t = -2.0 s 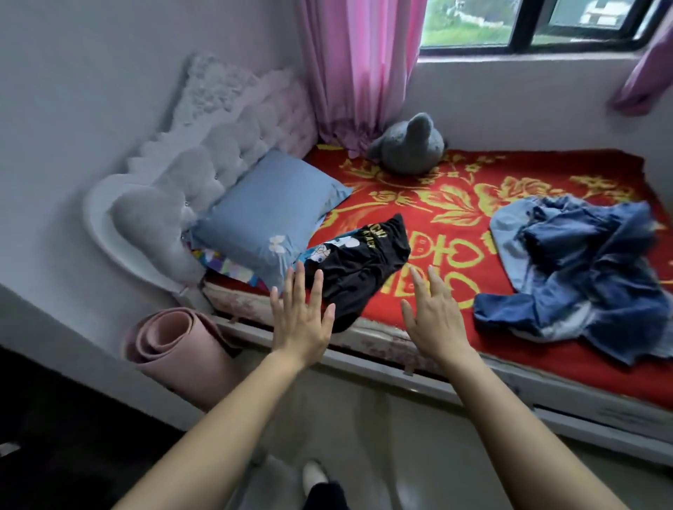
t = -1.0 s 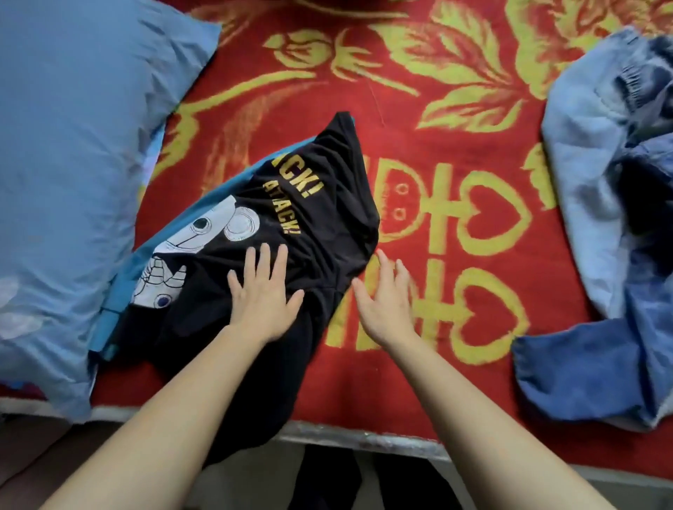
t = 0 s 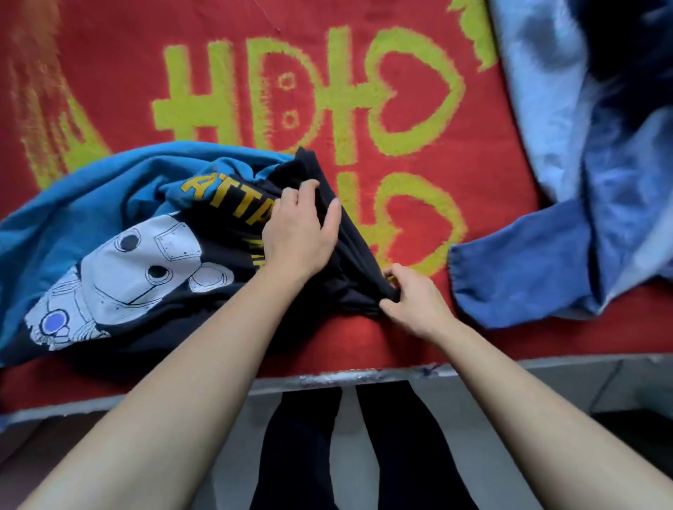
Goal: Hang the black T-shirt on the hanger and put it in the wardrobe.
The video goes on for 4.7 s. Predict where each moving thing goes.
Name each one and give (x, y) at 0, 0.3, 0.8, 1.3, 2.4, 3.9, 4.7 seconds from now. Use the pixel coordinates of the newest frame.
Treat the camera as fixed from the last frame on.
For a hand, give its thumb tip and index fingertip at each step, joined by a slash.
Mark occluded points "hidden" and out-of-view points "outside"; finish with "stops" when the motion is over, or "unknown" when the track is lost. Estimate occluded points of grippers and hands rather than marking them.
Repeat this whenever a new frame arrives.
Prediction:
black and teal printed T-shirt: (195, 263) (191, 260) (182, 273) (126, 296) hidden hidden hidden
left hand: (340, 203)/(315, 188) (319, 229)/(306, 210) (368, 275)/(308, 258) (185, 328)/(185, 306) unknown
right hand: (383, 304)/(378, 282) (401, 289)/(377, 272) (312, 180)/(289, 171) (355, 163)/(379, 169) unknown

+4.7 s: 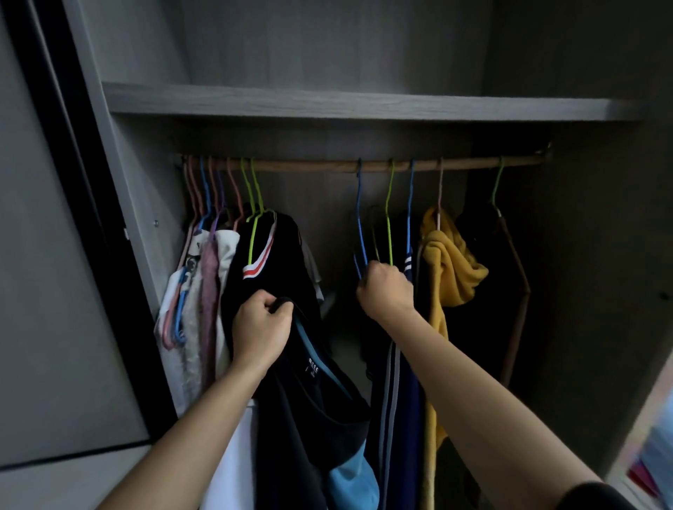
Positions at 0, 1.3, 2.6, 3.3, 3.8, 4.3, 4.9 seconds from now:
black and teal printed T-shirt: (313, 415) outside outside outside outside outside outside
blue wire hanger: (363, 247) (496, 364) outside outside outside outside outside
left hand: (284, 305)/(283, 312) (397, 363)/(419, 362) outside outside outside outside outside
right hand: (362, 277)/(370, 274) (531, 367)/(537, 409) outside unknown

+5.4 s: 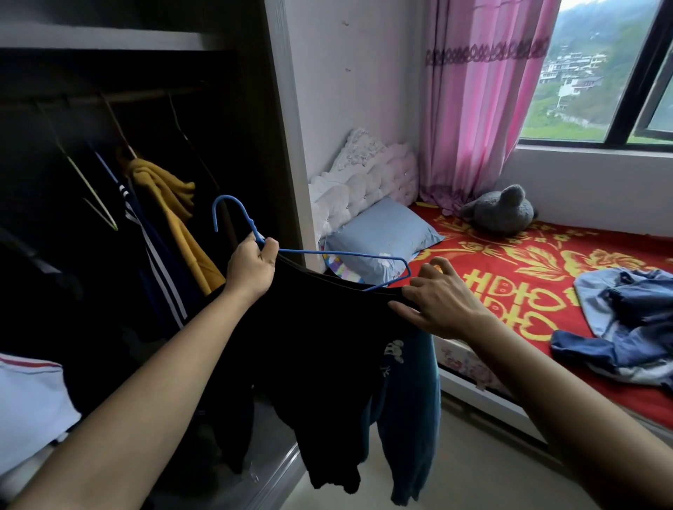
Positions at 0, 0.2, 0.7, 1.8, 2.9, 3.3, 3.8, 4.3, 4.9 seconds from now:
black and teal printed T-shirt: (331, 373) (332, 368) (336, 383) (296, 368) (325, 367) (265, 344) (213, 352) (122, 296) (94, 305)
blue wire hanger: (276, 258) (278, 261) (313, 269) (344, 279) (296, 271) (218, 226) (64, 214) (5, 155) outside
left hand: (272, 235)/(272, 245) (278, 238)/(273, 249) (333, 260)/(308, 268) (272, 237)/(260, 255) (220, 292)/(222, 288) (156, 260)/(160, 255) (70, 239)/(79, 234) outside outside
right hand: (392, 299)/(411, 301) (394, 303)/(418, 303) (366, 286)/(367, 282) (356, 279)/(363, 290) (315, 254)/(330, 263) (243, 214)/(259, 223) (119, 211)/(125, 221) (31, 157)/(22, 156) (1, 177)/outside

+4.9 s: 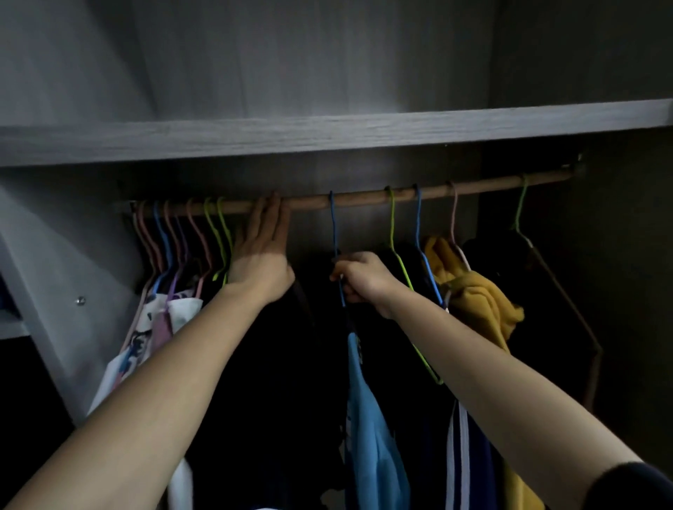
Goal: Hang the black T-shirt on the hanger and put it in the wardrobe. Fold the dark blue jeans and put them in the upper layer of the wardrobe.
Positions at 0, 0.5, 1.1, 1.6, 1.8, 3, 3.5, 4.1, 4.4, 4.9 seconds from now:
black and teal printed T-shirt: (352, 426) (348, 497) (348, 497) hidden hidden hidden hidden hidden hidden hidden
blue wire hanger: (339, 276) (335, 292) hidden hidden hidden hidden hidden hidden hidden hidden
left hand: (279, 268)/(282, 208) (348, 292)/(329, 252) outside unknown
right hand: (338, 273)/(331, 275) (447, 319)/(460, 279) outside unknown

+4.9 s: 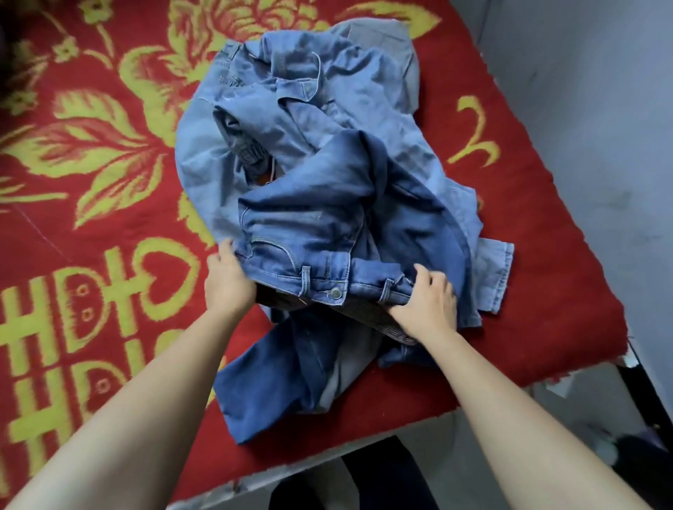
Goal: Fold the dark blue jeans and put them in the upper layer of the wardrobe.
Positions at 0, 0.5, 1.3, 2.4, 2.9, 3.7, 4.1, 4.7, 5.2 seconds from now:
dark blue jeans: (342, 263) (225, 443) hidden outside hidden hidden outside (153, 412) (169, 407)
left hand: (239, 277)/(233, 243) (101, 396)/(122, 354) unknown
right hand: (391, 308)/(415, 274) (353, 390)/(394, 361) unknown

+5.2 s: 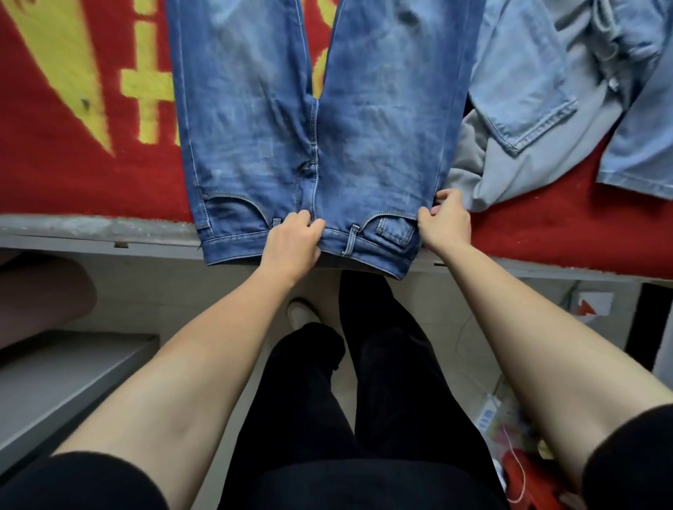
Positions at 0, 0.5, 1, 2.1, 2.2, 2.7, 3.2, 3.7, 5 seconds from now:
dark blue jeans: (321, 131) (320, 138) (319, 138) (239, 89) (245, 99) (239, 51) (250, 26) (235, 19) outside
left hand: (301, 249)/(307, 239) (345, 242)/(336, 235) (414, 235)/(394, 223) (175, 213)/(174, 207) (180, 213)/(178, 205) (160, 119)/(164, 115) outside outside outside
right hand: (424, 208)/(438, 198) (433, 169)/(455, 163) (448, 119)/(442, 126) (168, 67)/(178, 70) (173, 80)/(190, 76) (206, 9)/(239, 9) outside outside outside

